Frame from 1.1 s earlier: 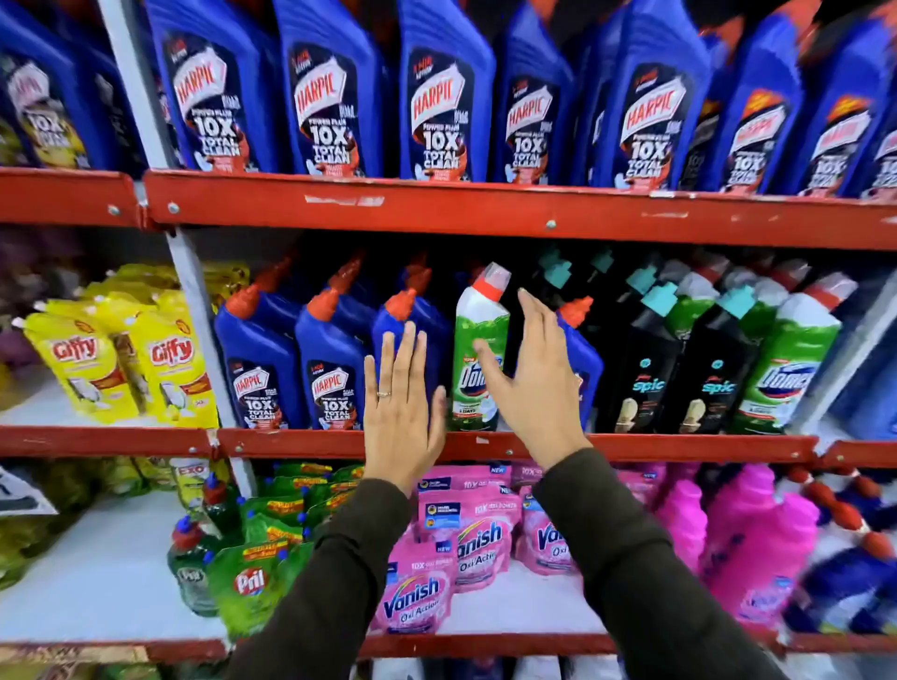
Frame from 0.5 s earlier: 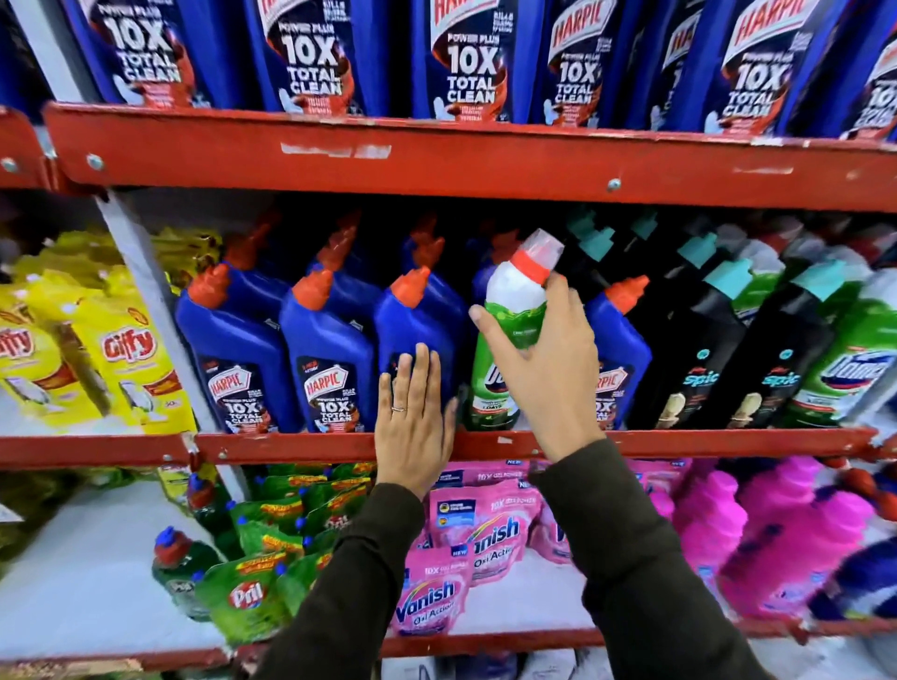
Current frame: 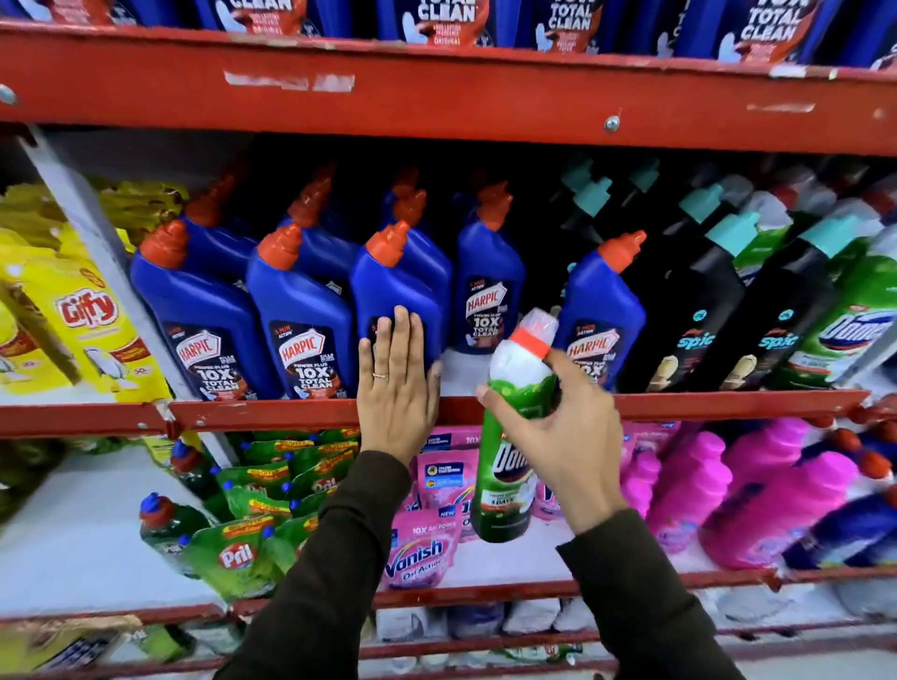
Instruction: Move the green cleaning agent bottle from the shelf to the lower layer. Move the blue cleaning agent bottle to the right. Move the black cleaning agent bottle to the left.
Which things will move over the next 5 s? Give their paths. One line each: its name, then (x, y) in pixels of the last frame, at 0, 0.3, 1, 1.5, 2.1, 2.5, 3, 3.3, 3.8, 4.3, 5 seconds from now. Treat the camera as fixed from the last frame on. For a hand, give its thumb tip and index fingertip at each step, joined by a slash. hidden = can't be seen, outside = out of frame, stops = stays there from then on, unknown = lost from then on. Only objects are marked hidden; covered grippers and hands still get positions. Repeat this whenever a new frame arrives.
green Domex bottle with white top: (512, 432) (504, 478) (510, 528) stops
blue Harpic bottle with orange cap: (597, 322) (597, 322) (597, 322) (597, 322) (557, 319) (497, 320) (505, 323) stops
black Spic bottle with teal cap: (778, 311) (778, 311) (778, 311) (778, 311) (778, 311) (778, 311) (778, 311) (766, 312) (829, 298) (615, 300) (603, 309)
right hand: (482, 383)/(525, 365) (478, 477)/(523, 434) (477, 528)/(527, 482) (545, 387)/(585, 369) (539, 292)/(583, 272) (472, 293)/(525, 265) (774, 219)/(847, 199) (770, 255)/(822, 263) (834, 223)/outside (605, 239)/(656, 244) (586, 310)/(635, 264)

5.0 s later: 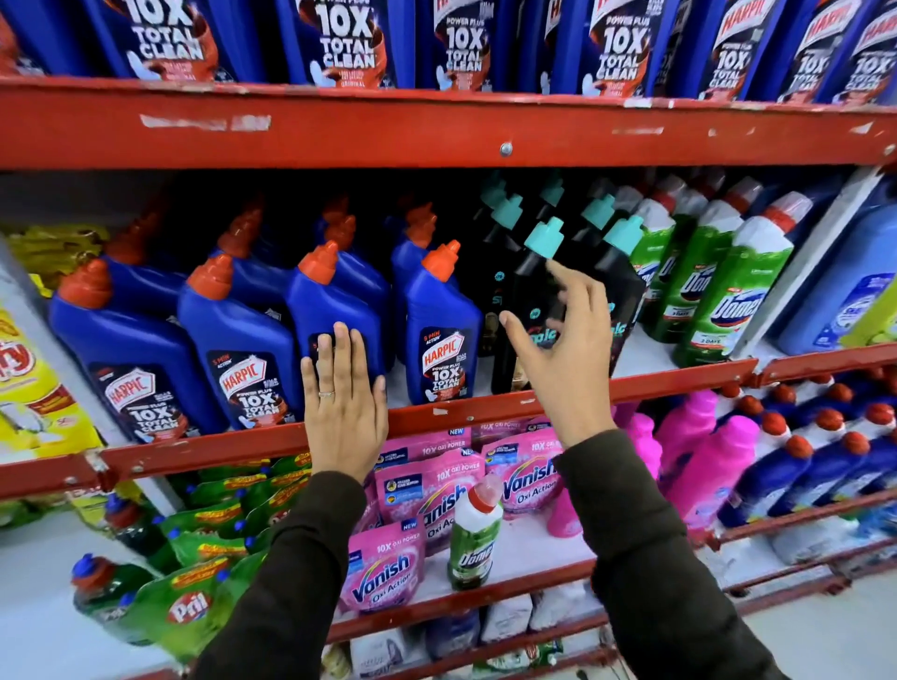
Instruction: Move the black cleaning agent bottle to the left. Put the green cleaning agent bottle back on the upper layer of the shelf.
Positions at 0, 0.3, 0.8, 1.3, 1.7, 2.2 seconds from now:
green Domex bottle with white top: (475, 534) (474, 532) (505, 475) (698, 289) (676, 292) (673, 290)
right hand: (510, 313)/(546, 269) (444, 522)/(490, 464) (492, 465)/(531, 431) (681, 270)/(747, 241) (661, 267)/(712, 243) (665, 283)/(723, 245)

